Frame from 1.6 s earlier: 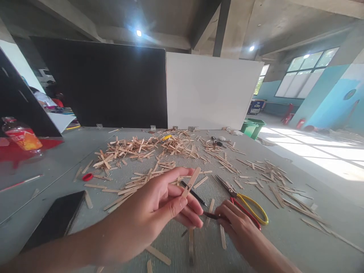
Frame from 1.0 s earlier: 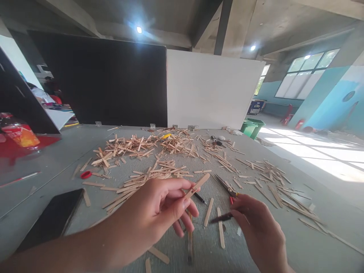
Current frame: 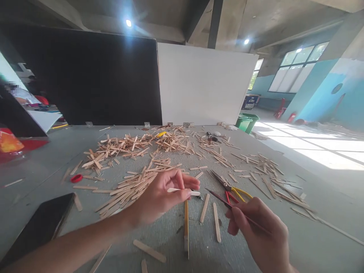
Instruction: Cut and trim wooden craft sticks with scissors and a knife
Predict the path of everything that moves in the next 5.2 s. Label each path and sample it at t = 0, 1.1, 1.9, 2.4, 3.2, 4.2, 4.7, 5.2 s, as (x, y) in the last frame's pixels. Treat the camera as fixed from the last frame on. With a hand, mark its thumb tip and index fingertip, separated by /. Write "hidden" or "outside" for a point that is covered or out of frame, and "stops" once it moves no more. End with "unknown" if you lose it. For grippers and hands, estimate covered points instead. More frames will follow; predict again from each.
red craft knife: (234, 211) (212, 208) (215, 218) (215, 218) (214, 226) (222, 237) (217, 238) (221, 230)
short wooden craft stick: (187, 193) (194, 199) (196, 200) (195, 200) (197, 201) (198, 203) (198, 203) (201, 206)
left hand: (194, 190)/(181, 194) (202, 208)/(202, 204) (201, 210)/(204, 203) (202, 210)/(203, 201) (202, 210)/(204, 204) (203, 214)/(205, 209) (204, 213)/(205, 210) (204, 217)/(204, 221)
right hand: (235, 207)/(237, 216) (211, 232)/(201, 211) (213, 237)/(200, 215) (213, 236)/(199, 215) (212, 235)/(197, 222) (211, 234)/(200, 230) (209, 233)/(201, 232) (215, 239)/(201, 227)

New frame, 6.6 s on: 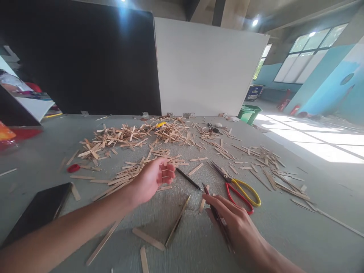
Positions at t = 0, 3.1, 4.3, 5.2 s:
left hand: (170, 162)/(171, 166) (151, 166)/(151, 161) (153, 166)/(154, 161) (154, 139)/(151, 145)
right hand: (212, 211)/(202, 201) outside/(165, 259) (206, 220)/(199, 225) (208, 218)/(205, 230)

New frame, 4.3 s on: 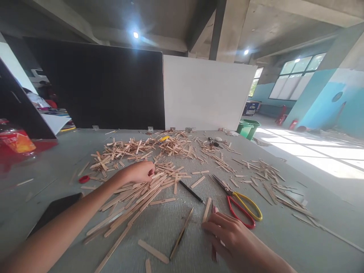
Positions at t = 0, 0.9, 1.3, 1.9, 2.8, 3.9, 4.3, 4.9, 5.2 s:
wooden craft stick: hidden hidden hidden hidden hidden (169, 174) (180, 174) (190, 203) (186, 248)
left hand: (158, 177)/(159, 172) (162, 152)/(159, 157) (161, 159)/(158, 163) (155, 168)/(154, 163) unknown
right hand: (209, 232)/(203, 237) (212, 230)/(208, 243) (213, 232)/(208, 243) (212, 232)/(209, 243) (212, 232)/(205, 240) (211, 233)/(208, 243) (212, 230)/(205, 239) (215, 222)/(207, 223) (216, 221)/(208, 222)

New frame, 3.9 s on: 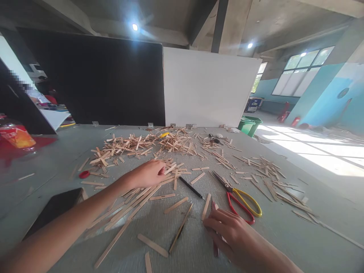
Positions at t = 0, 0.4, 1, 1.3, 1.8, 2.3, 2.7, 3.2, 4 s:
wooden craft stick: (169, 170) (179, 170) (189, 199) (184, 243) (170, 189) (172, 179) hidden hidden hidden
left hand: (169, 176)/(166, 174) (177, 174)/(179, 172) (178, 198)/(186, 202) (169, 230)/(180, 251) (170, 192)/(168, 189) (167, 177)/(166, 181) (166, 182)/(165, 176) (170, 189)/(170, 183) (168, 182)/(168, 176)
right hand: (210, 228)/(207, 238) (211, 226)/(204, 234) (214, 217)/(206, 218) stops

